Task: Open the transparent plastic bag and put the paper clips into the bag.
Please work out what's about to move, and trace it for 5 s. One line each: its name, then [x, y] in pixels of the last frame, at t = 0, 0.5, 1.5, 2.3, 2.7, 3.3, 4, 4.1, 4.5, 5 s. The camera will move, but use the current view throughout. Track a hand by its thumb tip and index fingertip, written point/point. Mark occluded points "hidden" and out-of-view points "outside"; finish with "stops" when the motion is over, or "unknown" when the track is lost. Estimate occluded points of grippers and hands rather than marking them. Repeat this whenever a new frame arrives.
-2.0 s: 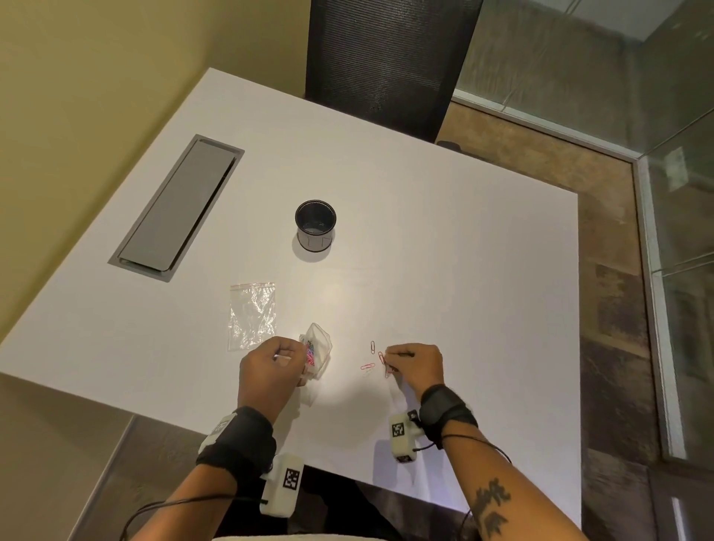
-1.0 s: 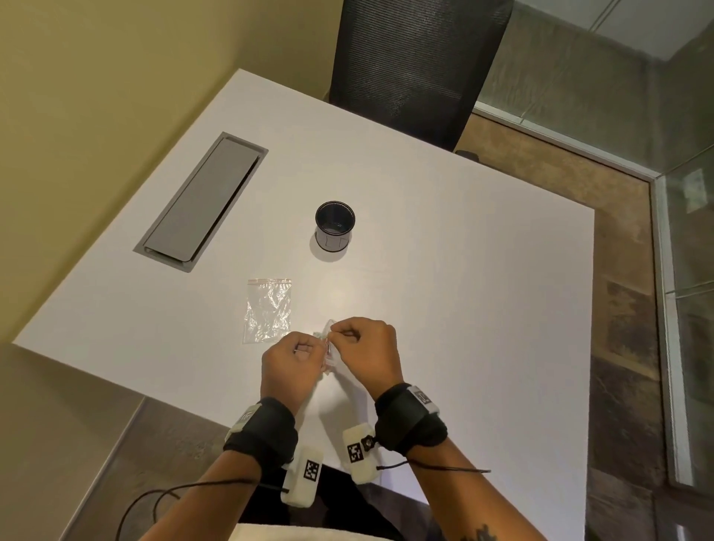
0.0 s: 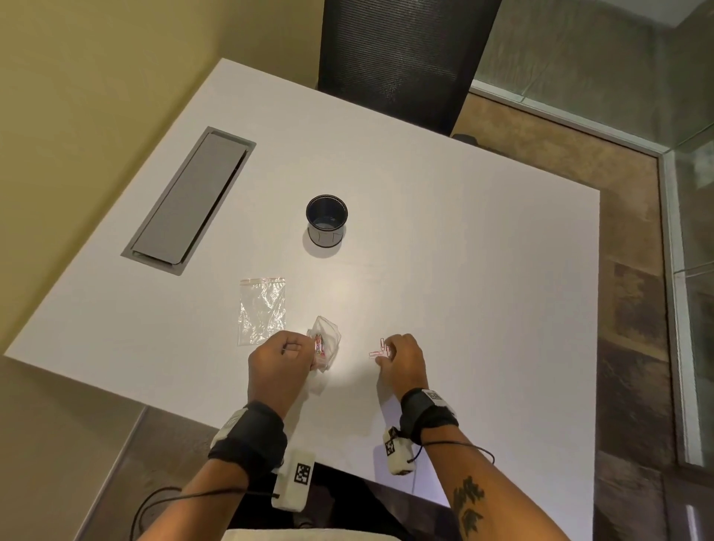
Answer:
dark paper clip: [382, 344] hidden hidden [370, 341] [319, 335] hidden hidden hidden hidden hidden
red and pink paper clips: [380, 352] hidden hidden [382, 369] [382, 369] [382, 369] [381, 366] [379, 368] [367, 361] [347, 349]
right hand: [381, 361]/[387, 349] [384, 371]/[379, 370] [398, 384]/[377, 374] [377, 346]/[374, 338] [327, 336]/[327, 333] [400, 350]/[396, 349] [386, 372]/[386, 373] [384, 373]/[387, 370] [381, 386]/[383, 373] [351, 345]/[353, 350]

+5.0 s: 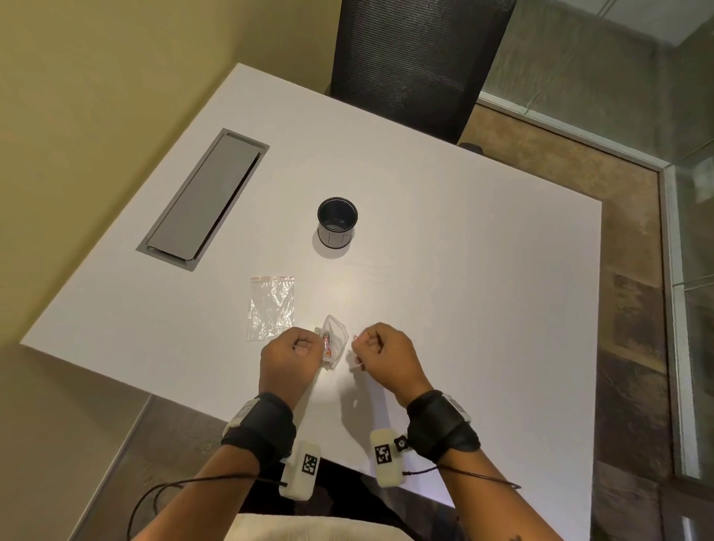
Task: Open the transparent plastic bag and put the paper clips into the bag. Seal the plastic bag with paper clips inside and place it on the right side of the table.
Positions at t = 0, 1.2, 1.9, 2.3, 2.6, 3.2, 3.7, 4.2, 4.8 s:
clear zip bag with colored paper clips: [332, 341] [341, 349] [374, 320] [386, 294] [419, 283] [488, 221] [526, 192] [543, 194] [570, 190]
left hand: [320, 342]/[319, 346] [331, 324]/[344, 312] [351, 300]/[352, 319] [365, 261]/[368, 275] [387, 257]/[391, 250] [466, 155]/[471, 143] [515, 105]/[529, 93] [550, 97]/[558, 81] [591, 97]/[578, 75]
right hand: [360, 343]/[361, 347] [352, 360]/[349, 353] [392, 335]/[406, 310] [427, 291]/[426, 284] [459, 263]/[454, 255] [582, 183]/[581, 190] [636, 141]/[643, 157] [605, 123]/[620, 124] [637, 109]/[647, 112]

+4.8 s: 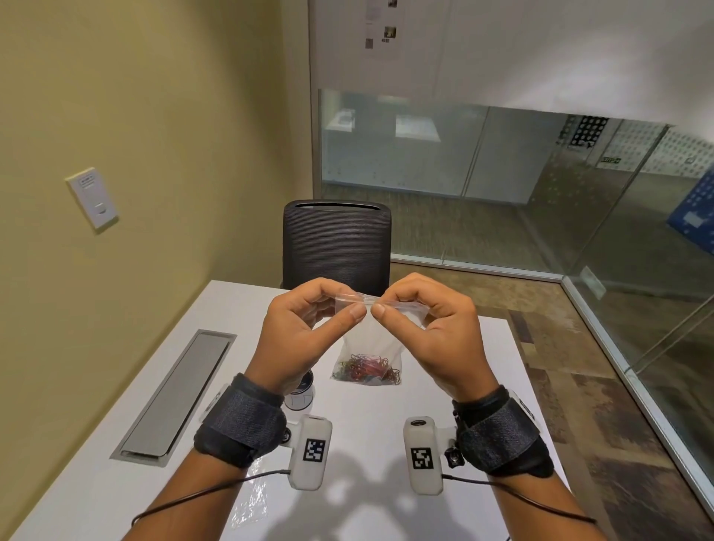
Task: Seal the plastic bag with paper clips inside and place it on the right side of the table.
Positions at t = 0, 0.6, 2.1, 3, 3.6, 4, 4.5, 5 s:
clear zip bag with colored paper clips: [368, 344] [367, 349] [354, 371] [356, 376] [355, 366] [362, 368] [353, 370] [351, 362]
left hand: [357, 310]/[355, 300] [359, 312]/[359, 305] [338, 343]/[332, 336] [328, 342]/[331, 337] [322, 328]/[329, 325] [349, 338]/[348, 332] [351, 339]/[345, 334] [328, 328]/[343, 321]
right hand: [380, 308]/[383, 309] [375, 311]/[378, 311] [388, 342]/[399, 342] [397, 354]/[412, 350] [393, 338]/[395, 336] [384, 336]/[393, 330] [371, 337]/[375, 334] [374, 335]/[378, 330]

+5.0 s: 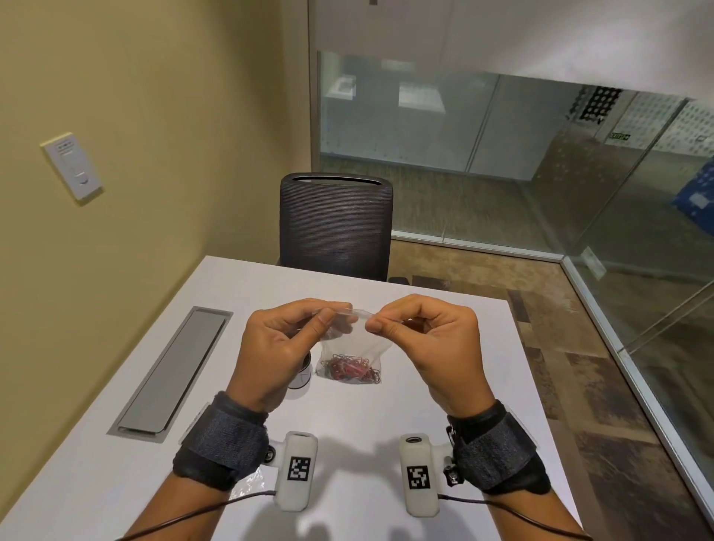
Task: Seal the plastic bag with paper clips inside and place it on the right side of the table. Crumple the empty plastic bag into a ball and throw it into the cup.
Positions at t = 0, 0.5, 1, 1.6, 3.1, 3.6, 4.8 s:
clear zip bag with colored paper clips: [351, 348] [368, 377] [379, 395] [374, 397] stops
empty clear zip bag: [248, 484] [248, 484] [248, 484] [248, 484] [247, 456] [260, 440] [318, 463]
left hand: [327, 314]/[344, 307] [367, 405]/[368, 373] [380, 417]/[371, 397] [358, 429]/[348, 412] [250, 461]/[243, 458] [257, 445]/[246, 432] [300, 456]/[310, 452]
right hand: [377, 322]/[381, 317] [386, 337]/[391, 344] [376, 404]/[386, 398] [378, 424]/[394, 407] [253, 519]/[251, 468] [278, 446]/[289, 434] [331, 456]/[337, 451]

